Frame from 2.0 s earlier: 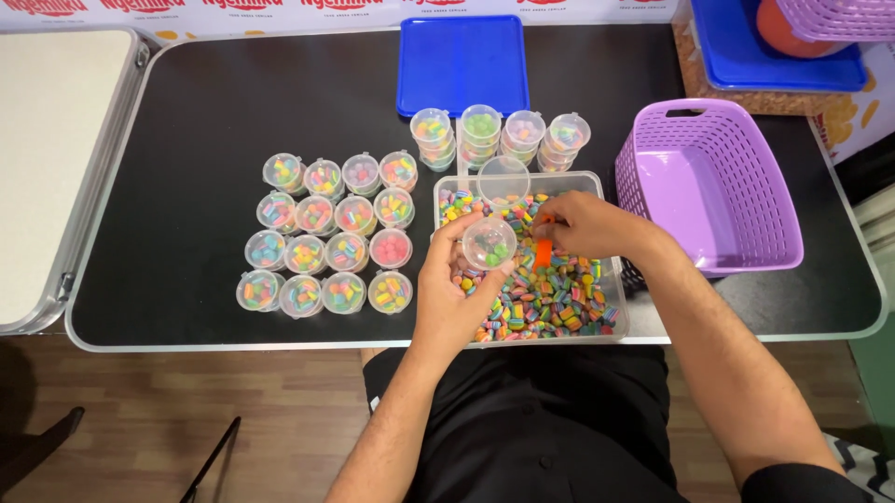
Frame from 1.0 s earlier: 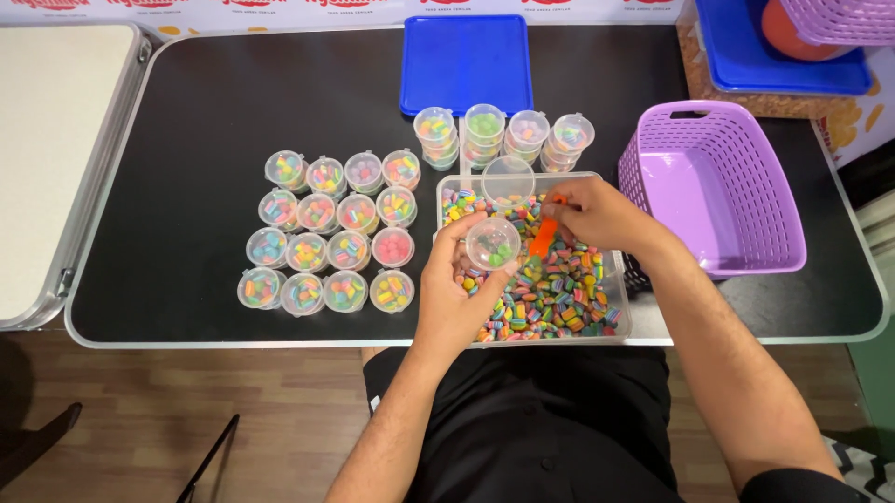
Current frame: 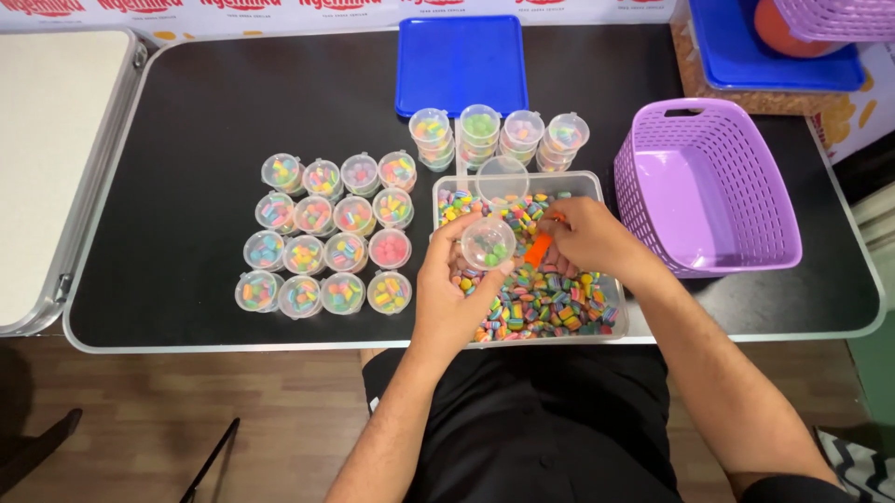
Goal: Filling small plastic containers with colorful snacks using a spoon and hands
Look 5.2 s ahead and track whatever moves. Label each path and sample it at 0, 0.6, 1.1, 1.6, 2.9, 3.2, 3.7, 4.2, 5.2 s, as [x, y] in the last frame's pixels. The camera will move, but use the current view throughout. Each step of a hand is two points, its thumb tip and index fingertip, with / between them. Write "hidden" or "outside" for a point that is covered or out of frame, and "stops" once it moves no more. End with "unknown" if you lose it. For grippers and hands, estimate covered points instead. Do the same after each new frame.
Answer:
orange plastic spoon: [541, 246] [541, 250] [551, 242] [519, 228] [516, 247] [516, 242] [531, 258] [522, 267] [574, 222]
left hand: [509, 263]/[476, 212] [509, 268]/[478, 213] [508, 266]/[477, 213] [517, 270]/[487, 217] [520, 273]/[491, 219] [521, 273]/[493, 219] [509, 265]/[479, 213] [507, 267]/[480, 213] [516, 270]/[491, 219]
right hand: [545, 230]/[539, 236] [543, 228]/[536, 235] [560, 214]/[550, 220] [538, 222]/[525, 212] [532, 232]/[514, 233] [535, 226]/[516, 226] [544, 249]/[531, 241] [541, 254]/[518, 247] [595, 189]/[581, 191]

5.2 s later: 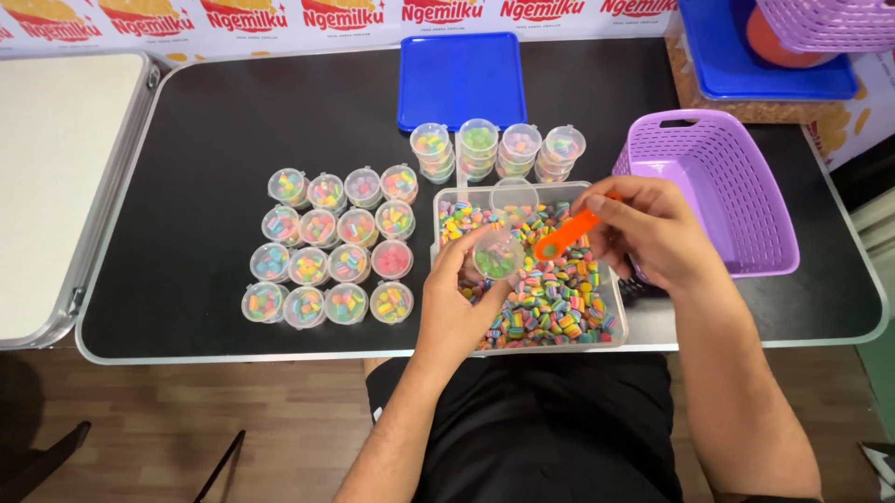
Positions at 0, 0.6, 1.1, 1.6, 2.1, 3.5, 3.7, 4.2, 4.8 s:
orange plastic spoon: [571, 232] [533, 239] [590, 205] [541, 243] [537, 245] [550, 219] [542, 225] [575, 213] [543, 246]
right hand: [591, 199]/[577, 202] [554, 233]/[534, 225] [623, 192]/[600, 190] [557, 239]/[544, 229] [552, 238]/[537, 232] [571, 205]/[558, 200] [566, 216]/[545, 212] [601, 199]/[584, 197] [557, 238]/[545, 231]

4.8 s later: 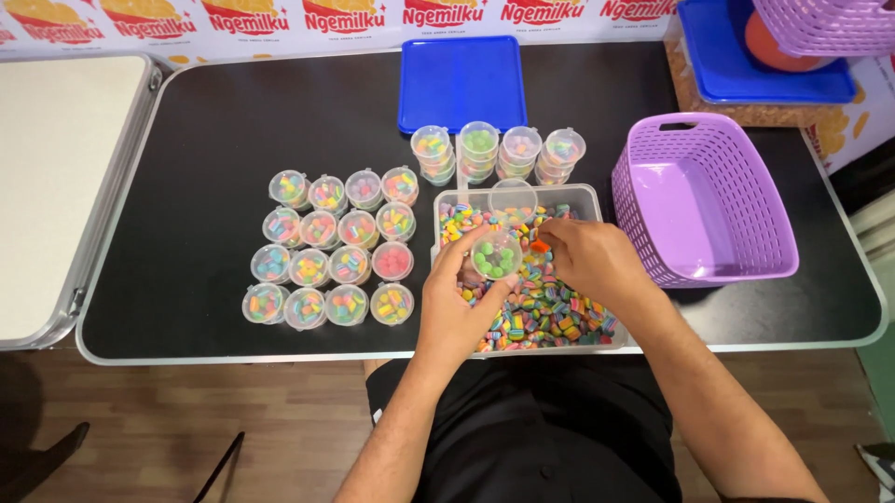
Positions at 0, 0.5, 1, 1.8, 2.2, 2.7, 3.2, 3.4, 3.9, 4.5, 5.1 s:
orange plastic spoon: [541, 246] [545, 248] [565, 243] [531, 238] [562, 225] [536, 244] [536, 248] [543, 249] [539, 257] [531, 256] [527, 259]
right hand: [555, 238]/[543, 231] [557, 226]/[549, 235] [583, 214]/[572, 221] [557, 229]/[536, 223] [581, 228]/[573, 213] [554, 244]/[539, 236] [553, 247]/[538, 234] [556, 240]/[545, 236] [557, 249]/[543, 239] [546, 243]/[535, 239] [542, 243]/[528, 244]

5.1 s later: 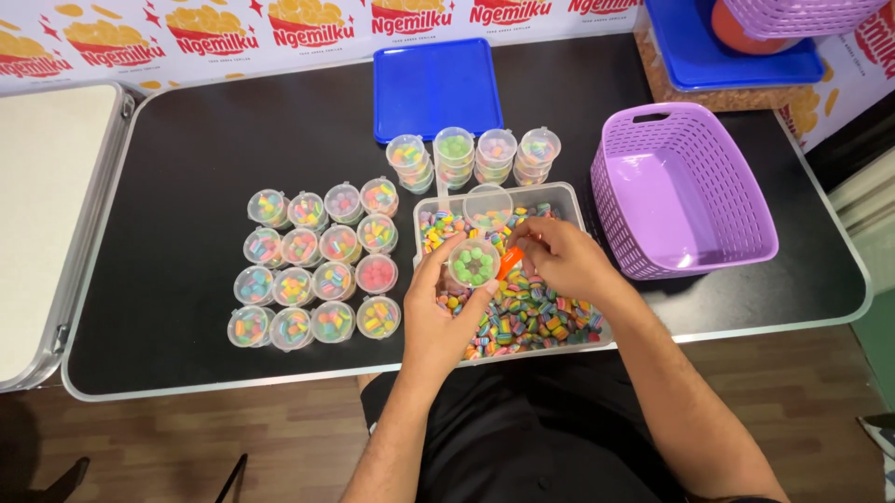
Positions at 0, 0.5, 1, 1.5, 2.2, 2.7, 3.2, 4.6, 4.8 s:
small clear lidded cup with green candies: [474, 264] [472, 263] [480, 265] [480, 265] [481, 266] [480, 265] [478, 263] [498, 275] [502, 275]
orange plastic spoon: [510, 261] [513, 265] [523, 240] [508, 252] [504, 260] [511, 254] [560, 243] [567, 297] [559, 293]
left hand: [496, 285]/[462, 235] [496, 285]/[462, 236] [499, 288]/[472, 236] [495, 288]/[467, 238] [497, 289]/[468, 238] [495, 289]/[466, 239] [493, 286]/[456, 230] [508, 301]/[467, 224] [509, 299]/[464, 220]
right hand: [523, 244]/[510, 246] [525, 243]/[515, 246] [546, 229]/[528, 224] [542, 244]/[516, 239] [536, 249]/[508, 248] [546, 244]/[516, 245] [586, 242]/[568, 235] [548, 301]/[552, 252] [512, 298]/[527, 238]

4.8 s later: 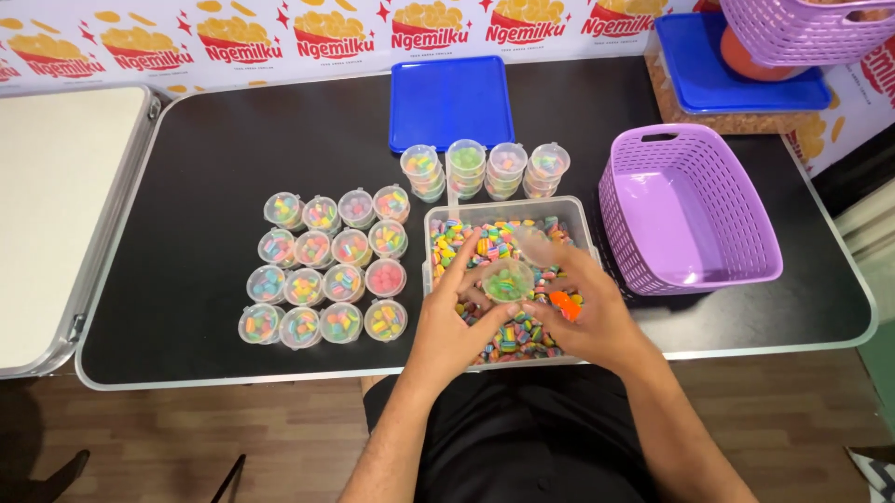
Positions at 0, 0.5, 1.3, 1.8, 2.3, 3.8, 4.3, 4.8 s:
small clear lidded cup with green candies: [508, 282] [519, 298] [524, 308] [524, 307] [516, 296] [518, 292] [501, 283] [438, 219]
orange plastic spoon: [564, 303] hidden hidden hidden [545, 301] [569, 307] stops
left hand: [514, 306]/[473, 228] [534, 325]/[499, 243] [521, 320]/[516, 295] [522, 315]/[521, 292] [513, 309]/[507, 284] [516, 309]/[509, 277] [515, 309]/[492, 289] [453, 237]/[424, 232]
right hand: [517, 306]/[533, 248] [518, 299]/[499, 280] [514, 311]/[507, 291] [515, 308]/[509, 285] [519, 301]/[515, 276] [524, 302]/[528, 279] [516, 298]/[519, 275] [522, 293]/[519, 276]

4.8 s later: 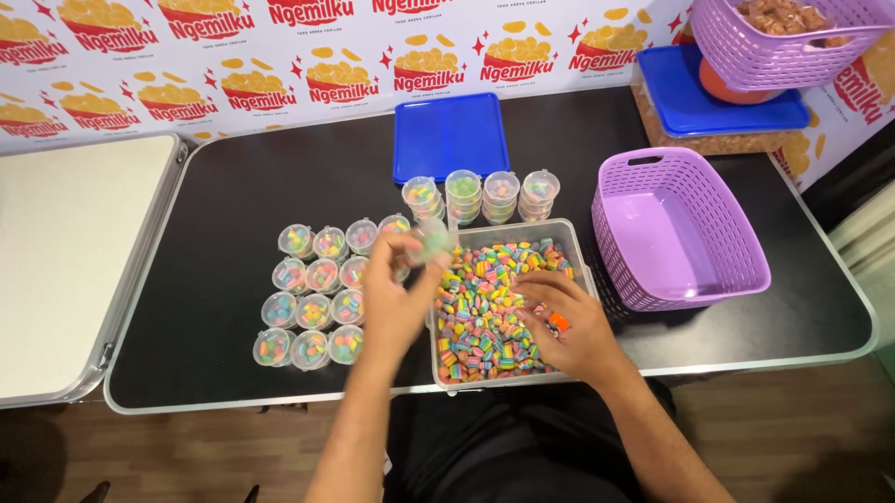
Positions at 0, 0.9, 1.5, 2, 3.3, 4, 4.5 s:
small clear lidded cup with green candies: [432, 242] [415, 185] stops
left hand: [447, 258]/[421, 254] [430, 202]/[412, 191] [514, 304]/[499, 272] [511, 313]/[504, 310] [492, 304]/[490, 276] [477, 298]/[496, 295] [498, 308]/[502, 301]

